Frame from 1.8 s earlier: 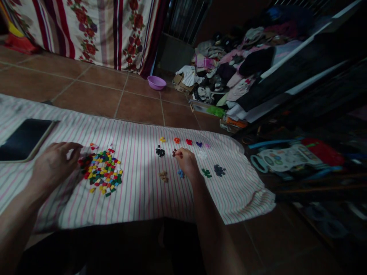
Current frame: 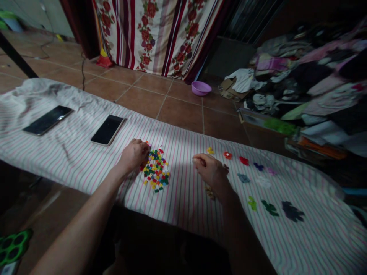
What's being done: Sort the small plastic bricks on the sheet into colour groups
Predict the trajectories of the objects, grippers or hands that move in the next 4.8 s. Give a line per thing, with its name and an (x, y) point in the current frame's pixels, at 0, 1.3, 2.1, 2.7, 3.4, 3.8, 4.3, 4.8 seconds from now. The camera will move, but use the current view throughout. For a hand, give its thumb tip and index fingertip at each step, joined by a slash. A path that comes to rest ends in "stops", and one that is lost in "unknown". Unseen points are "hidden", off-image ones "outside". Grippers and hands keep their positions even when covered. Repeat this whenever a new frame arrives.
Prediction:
small brown brick: hidden hidden (166, 158) (196, 162) (232, 167) (229, 174) (226, 172) hidden
left hand: (146, 150)/(147, 152) (153, 149)/(153, 151) (167, 157)/(163, 162) (164, 162)/(159, 146) (164, 165)/(159, 147) stops
right hand: (197, 160)/(194, 162) (176, 158)/(172, 158) (169, 161)/(164, 161) (183, 162)/(178, 162) (236, 168)/(234, 166) (234, 179)/(229, 178) (230, 178)/(227, 175) (236, 176)/(232, 175)

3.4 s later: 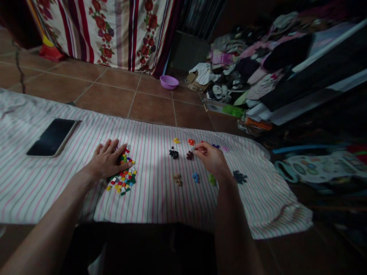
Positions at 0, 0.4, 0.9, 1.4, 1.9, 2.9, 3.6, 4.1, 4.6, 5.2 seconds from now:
small white brick: hidden hidden hidden hidden hidden hidden (134, 153) (135, 155) (163, 150) (226, 158)
left hand: (131, 164)/(125, 146) (131, 164)/(125, 146) (131, 164)/(125, 146) (130, 164)/(125, 146) (131, 164)/(128, 147) (105, 161)/(116, 152) (110, 163)/(122, 156) (112, 164)/(121, 156) stops
right hand: (196, 152)/(194, 150) (197, 161)/(193, 161) (194, 161)/(191, 159) (197, 158)/(195, 158) (162, 155)/(158, 156) (136, 154)/(126, 148) (134, 153)/(132, 155) (136, 155)/(134, 157) (166, 152)/(162, 151) (230, 161)/(226, 158)

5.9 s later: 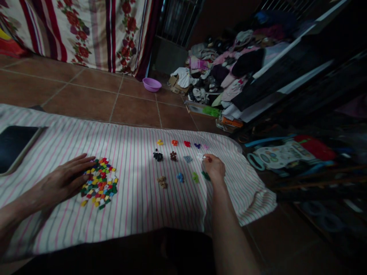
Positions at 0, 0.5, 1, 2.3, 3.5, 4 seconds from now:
small white brick: hidden hidden hidden (105, 157) (120, 157) (134, 159)
left hand: (88, 175)/(95, 165) (89, 175)/(95, 164) (88, 173)/(98, 166) (87, 176)/(95, 165) (87, 169)/(100, 162) (90, 166)/(101, 160)
right hand: (207, 160)/(204, 157) (207, 158)/(205, 154) (165, 146)/(163, 142) (109, 157)/(103, 161) (121, 159)/(117, 158) (136, 160)/(133, 160)

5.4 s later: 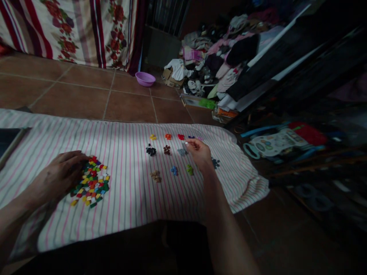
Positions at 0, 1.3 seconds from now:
small white brick: (186, 143) (200, 151)
right hand: (187, 144)/(185, 143) (204, 154)/(200, 152)

